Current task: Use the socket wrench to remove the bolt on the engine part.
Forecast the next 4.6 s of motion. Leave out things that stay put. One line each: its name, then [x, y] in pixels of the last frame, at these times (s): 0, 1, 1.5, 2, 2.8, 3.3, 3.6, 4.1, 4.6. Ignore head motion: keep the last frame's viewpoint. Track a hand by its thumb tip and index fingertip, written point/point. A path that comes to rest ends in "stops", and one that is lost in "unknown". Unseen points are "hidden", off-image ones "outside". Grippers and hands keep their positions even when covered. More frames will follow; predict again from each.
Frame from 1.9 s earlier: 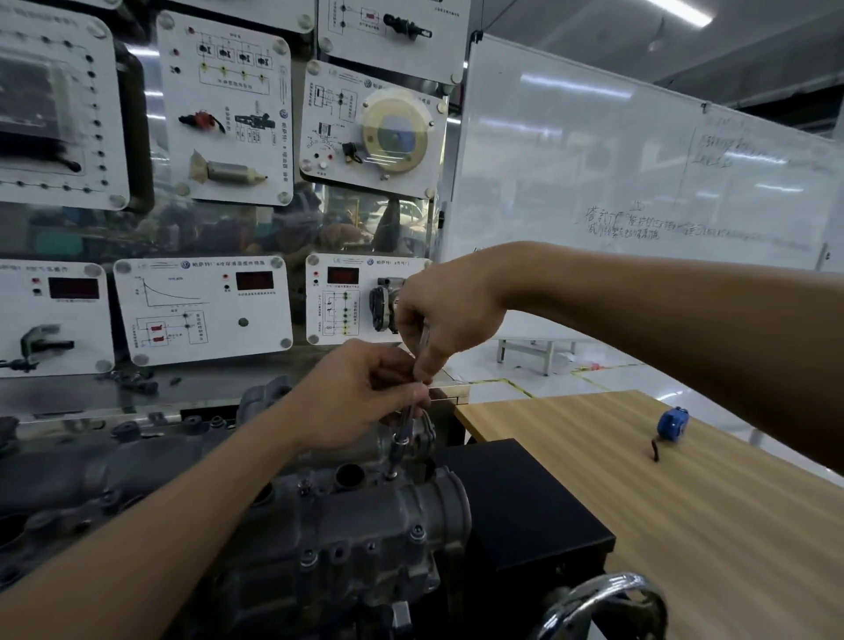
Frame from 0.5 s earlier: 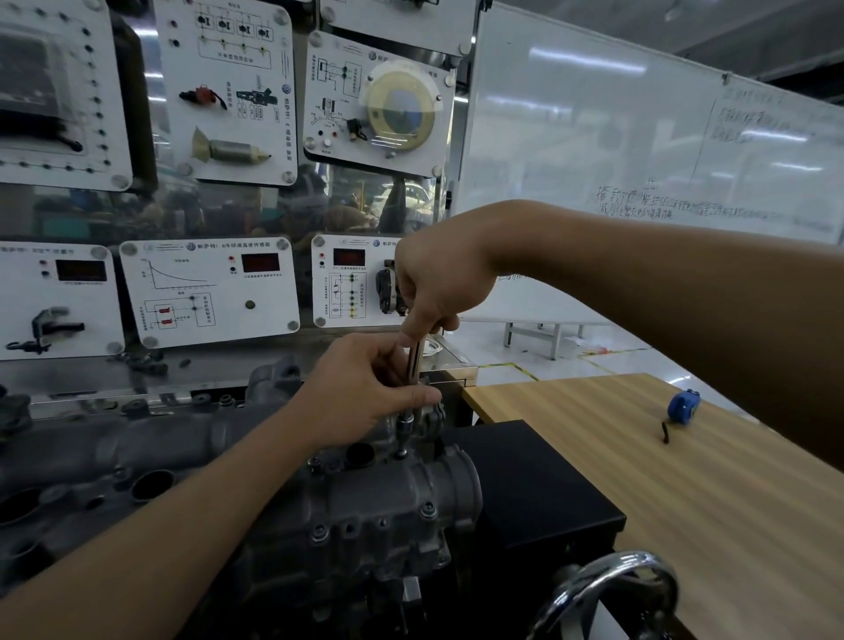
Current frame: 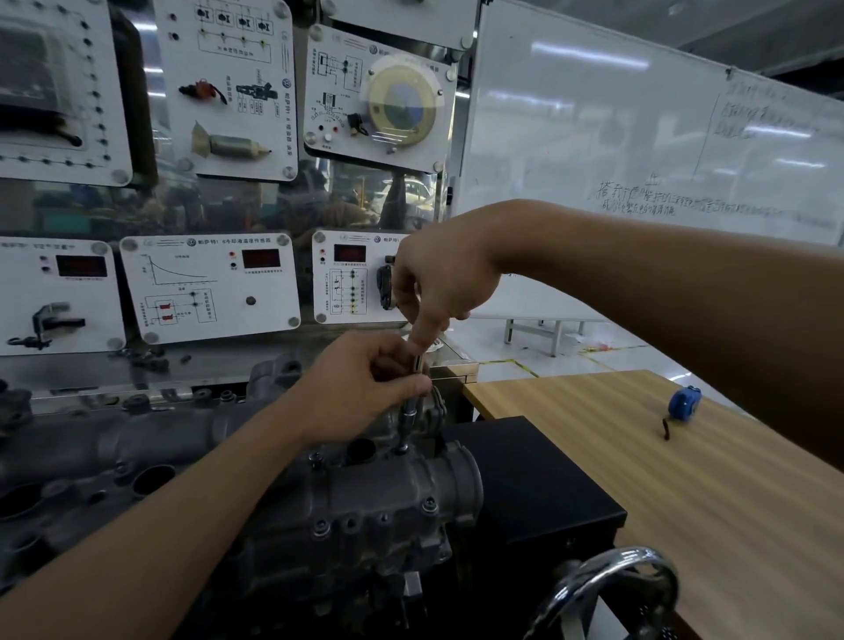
left hand: [428, 380]/[427, 374] [433, 384]/[413, 372] [421, 381]/[427, 354] [410, 395]/[442, 372] [418, 388]/[439, 361] [430, 396]/[414, 379] [415, 390]/[437, 376] [436, 393]/[410, 386] [427, 383]/[411, 377]
right hand: [406, 350]/[422, 330] [390, 335]/[422, 329] [405, 341]/[442, 335] [427, 340]/[419, 337] [419, 341]/[408, 333] [385, 331]/[424, 331] [416, 335]/[398, 332] [389, 338]/[421, 335] [377, 338]/[414, 326]

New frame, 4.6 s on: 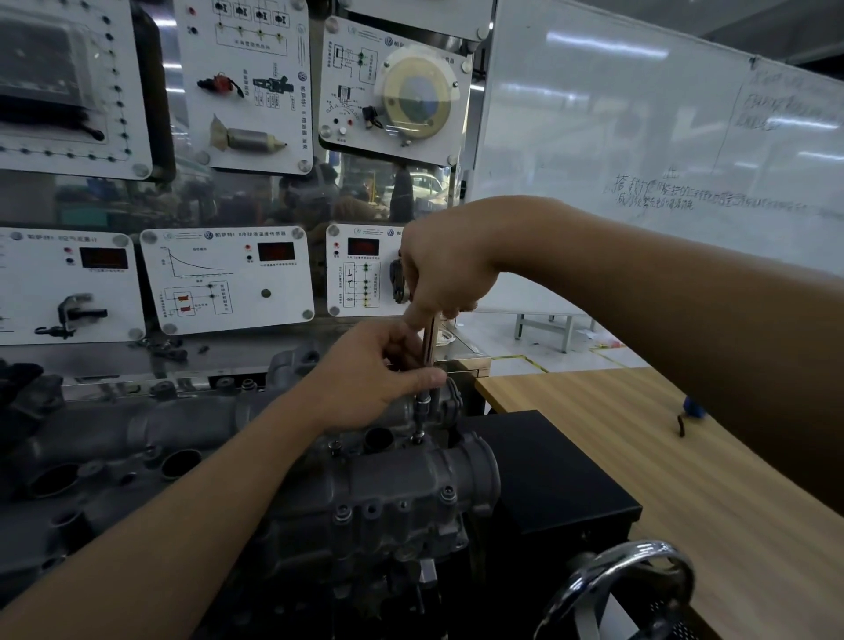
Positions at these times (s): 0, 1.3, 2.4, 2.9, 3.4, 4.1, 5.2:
left hand: [444, 374]/[429, 368] [434, 377]/[457, 366] [438, 370]/[445, 354] [442, 380]/[434, 362] [436, 379]/[446, 367] [440, 380]/[436, 364] [436, 376]/[449, 350]
right hand: [396, 329]/[433, 318] [431, 343]/[425, 323] [415, 326]/[434, 323] [389, 322]/[444, 322] [420, 339]/[436, 314] [420, 335]/[428, 316] [419, 328]/[424, 324]

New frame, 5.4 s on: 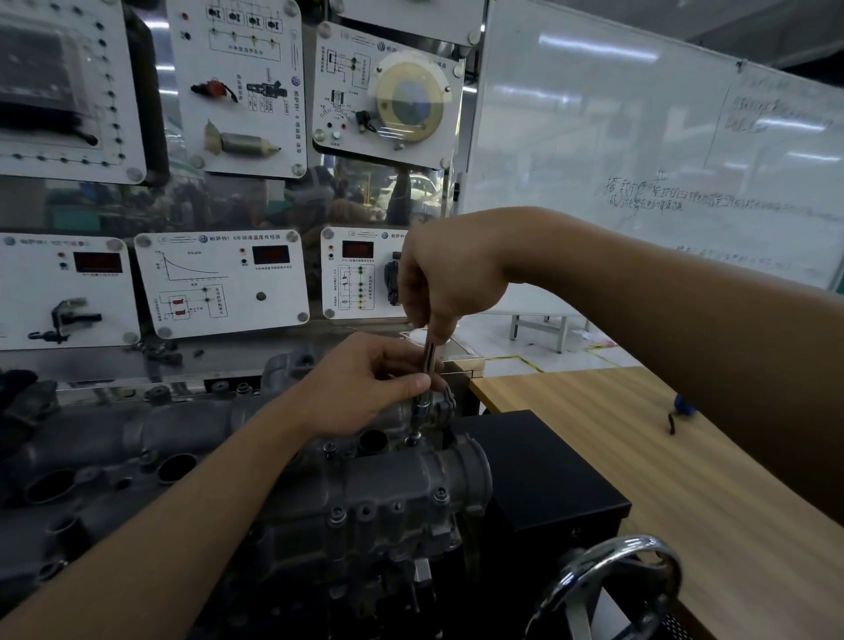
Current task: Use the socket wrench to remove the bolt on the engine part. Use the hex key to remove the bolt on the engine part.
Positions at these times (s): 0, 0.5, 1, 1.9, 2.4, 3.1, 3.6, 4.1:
chrome socket wrench extension bar: [427, 369] [427, 372] [419, 375] [431, 362] [430, 360] [812, 370] outside outside
left hand: [426, 380]/[445, 368] [435, 381]/[443, 356] [445, 387]/[434, 360] [435, 366]/[446, 359] [432, 376]/[453, 368] [631, 395]/[639, 398] outside outside
right hand: [423, 339]/[415, 327] [433, 342]/[426, 330] [411, 334]/[434, 329] [431, 343]/[425, 322] [429, 339]/[412, 319] [728, 307]/[753, 325] outside outside

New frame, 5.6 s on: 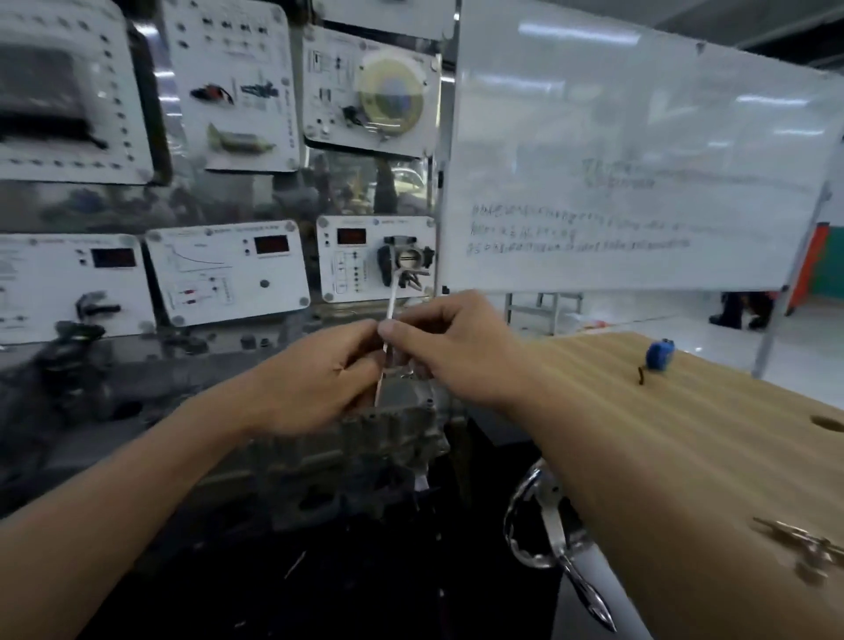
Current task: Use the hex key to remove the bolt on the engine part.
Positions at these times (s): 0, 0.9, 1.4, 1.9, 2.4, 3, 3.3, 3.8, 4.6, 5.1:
silver L-shaped hex key: [388, 330] [438, 339] [393, 267] [392, 282] stops
left hand: [388, 352]/[404, 360] [428, 368]/[437, 367] [398, 286]/[399, 291] [391, 294]/[394, 296] [388, 301]/[397, 302] [398, 305]/[393, 306] [397, 302]/[389, 302] [391, 292]/[404, 296] [398, 290]/[404, 291] [397, 292]/[394, 296]
right hand: [381, 326]/[381, 350] [433, 307]/[437, 326] [388, 243]/[393, 261] [386, 251]/[390, 267] [374, 255]/[373, 268] [390, 243]/[379, 259] [375, 263]/[383, 258] [384, 258]/[378, 263] [382, 265]/[383, 266] [390, 260]/[376, 264]

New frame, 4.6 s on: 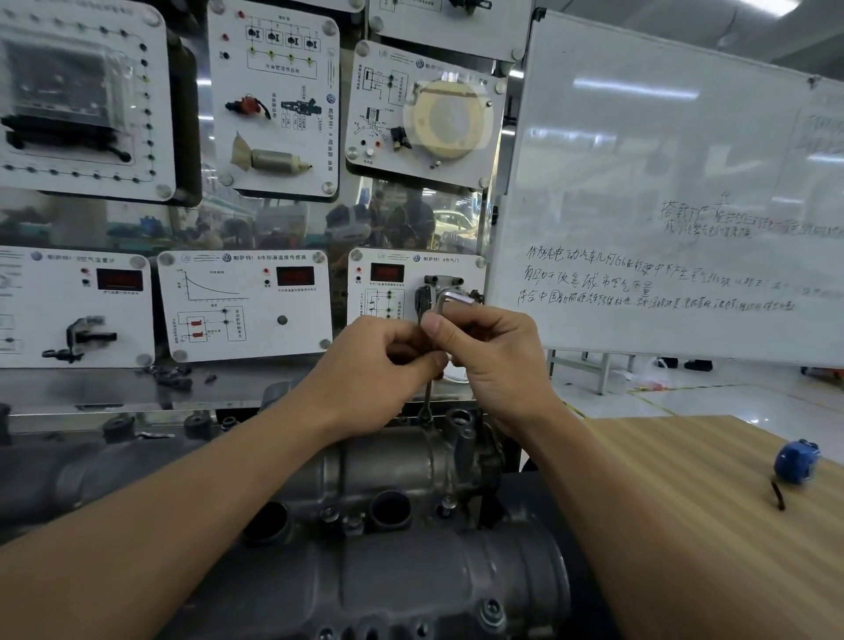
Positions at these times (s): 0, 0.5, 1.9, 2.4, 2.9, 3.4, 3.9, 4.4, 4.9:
left hand: [444, 358]/[454, 361] [441, 361]/[437, 367] [451, 369]/[431, 366] [436, 363]/[457, 362] [444, 360]/[449, 354] [453, 356]/[441, 355] [438, 359]/[451, 356] [449, 356]/[443, 356] [437, 362]/[450, 359]
right hand: [423, 319]/[424, 321] [436, 311]/[413, 316] [425, 323]/[431, 319] [440, 316]/[417, 316] [421, 323]/[432, 324] [424, 321]/[428, 322] [433, 311]/[423, 319] [424, 319]/[426, 320] [432, 317]/[427, 320]

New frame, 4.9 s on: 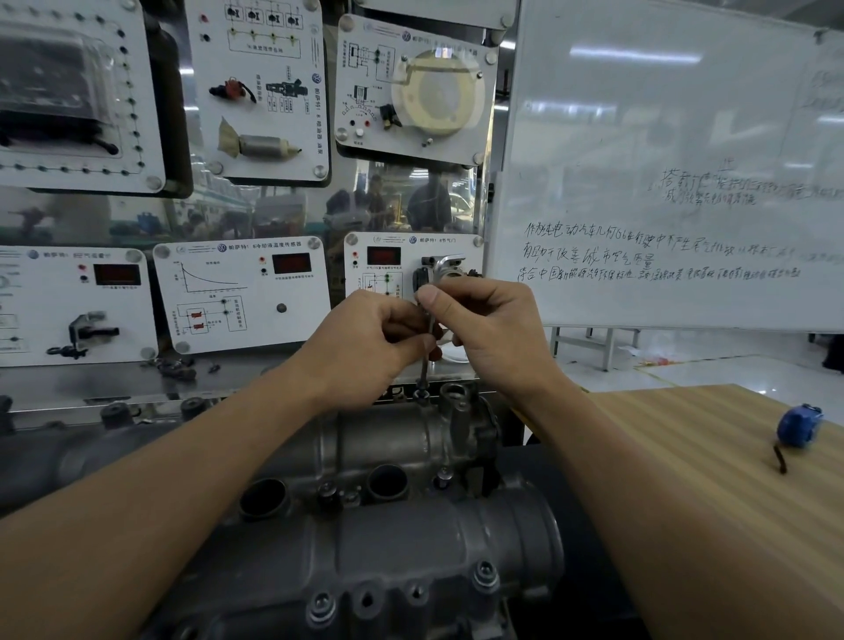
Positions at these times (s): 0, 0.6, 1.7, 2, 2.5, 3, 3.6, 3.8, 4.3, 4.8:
right hand: [422, 293]/[417, 296] [419, 301]/[417, 298] [430, 300]/[417, 299] [415, 305]/[420, 304] [427, 304]/[417, 298] [413, 306]/[412, 310] [421, 307]/[417, 307] [425, 305]/[414, 304] [411, 308]/[425, 308] [431, 301]/[410, 298]

